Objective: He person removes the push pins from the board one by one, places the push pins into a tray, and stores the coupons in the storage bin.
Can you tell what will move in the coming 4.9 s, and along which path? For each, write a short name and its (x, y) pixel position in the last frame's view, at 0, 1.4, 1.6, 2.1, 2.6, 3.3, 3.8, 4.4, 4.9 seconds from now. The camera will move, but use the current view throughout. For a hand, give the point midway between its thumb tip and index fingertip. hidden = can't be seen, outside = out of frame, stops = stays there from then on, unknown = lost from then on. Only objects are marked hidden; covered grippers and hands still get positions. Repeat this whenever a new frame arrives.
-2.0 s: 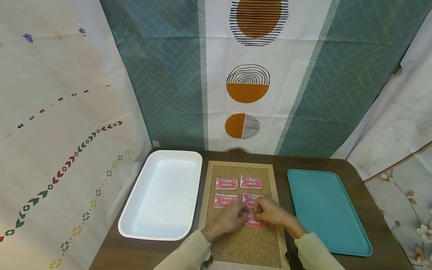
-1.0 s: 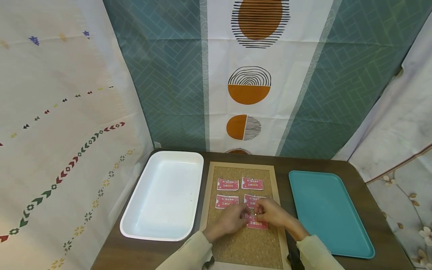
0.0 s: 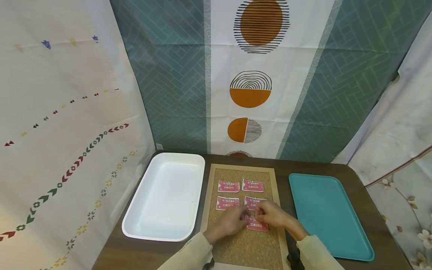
pink coupon: (257, 224) (243, 200) (239, 199) (224, 188) (208, 183) (187, 183) (185, 186) (184, 190) (185, 191)
small metal push pin: (257, 215) (269, 205) (272, 204) (280, 201) (289, 199) (299, 204) (301, 209) stops
left hand: (247, 219) (235, 195) (231, 194) (214, 184) (199, 180) (178, 179) (176, 183) (175, 186) (176, 188)
right hand: (255, 219) (267, 204) (269, 204) (278, 201) (287, 200) (297, 204) (299, 209) stops

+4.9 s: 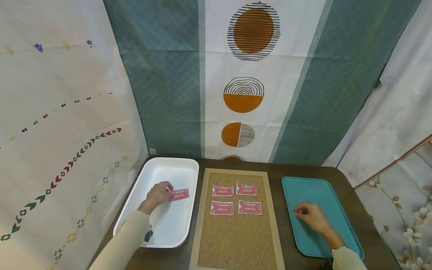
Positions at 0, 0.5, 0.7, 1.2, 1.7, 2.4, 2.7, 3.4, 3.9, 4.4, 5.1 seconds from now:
left hand: (169, 193) (176, 186) (182, 183) (205, 182) (226, 193) (236, 200) (238, 202) (240, 204) stops
right hand: (293, 214) (288, 207) (282, 204) (267, 201) (254, 202) (248, 202) stops

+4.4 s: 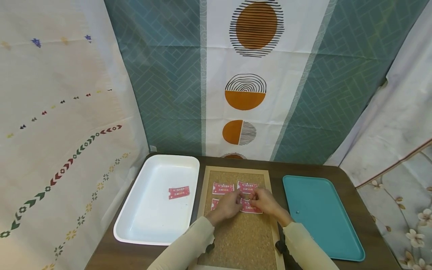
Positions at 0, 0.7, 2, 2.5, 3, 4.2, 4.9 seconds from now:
pink coupon: (251, 207) (251, 207) (251, 207) (248, 203) (242, 196) (210, 178) (192, 176)
small metal push pin: (250, 201) (251, 201) (252, 199) (256, 196) (260, 195) (276, 194) (285, 197)
left hand: (242, 202) (242, 202) (241, 202) (239, 198) (233, 190) (201, 174) (182, 173)
right hand: (249, 201) (249, 201) (250, 200) (254, 197) (257, 195) (274, 195) (284, 198)

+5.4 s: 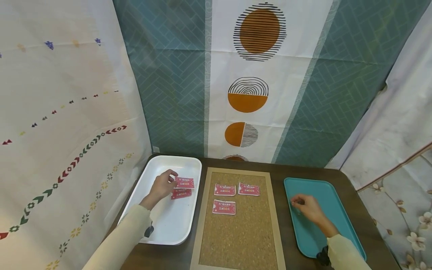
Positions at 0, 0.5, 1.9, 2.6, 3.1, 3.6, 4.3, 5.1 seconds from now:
small metal push pin: (292, 202) (295, 206) hidden (298, 208) stops
left hand: (174, 180) (173, 186) (202, 176) (220, 179) (230, 184) (236, 185) (239, 187) (241, 185)
right hand: (289, 203) (293, 206) (271, 194) (260, 189) (254, 187) (251, 186) stops

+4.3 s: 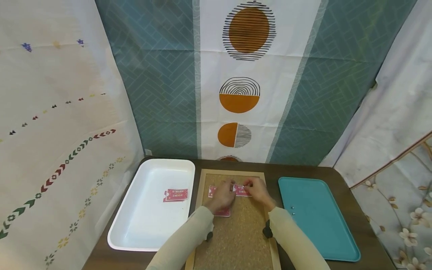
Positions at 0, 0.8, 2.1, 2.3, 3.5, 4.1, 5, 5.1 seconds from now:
pink coupon: (242, 191) (242, 191) (242, 191) (242, 191) (242, 191) (243, 190) (233, 181) (231, 179)
small metal push pin: (244, 186) (244, 186) (244, 186) (244, 186) (244, 186) (245, 185) (253, 185) (255, 186)
left hand: (233, 188) (235, 187) (235, 187) (235, 187) (235, 187) (235, 187) (223, 178) (221, 176)
right hand: (243, 187) (242, 186) (242, 187) (242, 187) (242, 186) (243, 185) (250, 185) (252, 186)

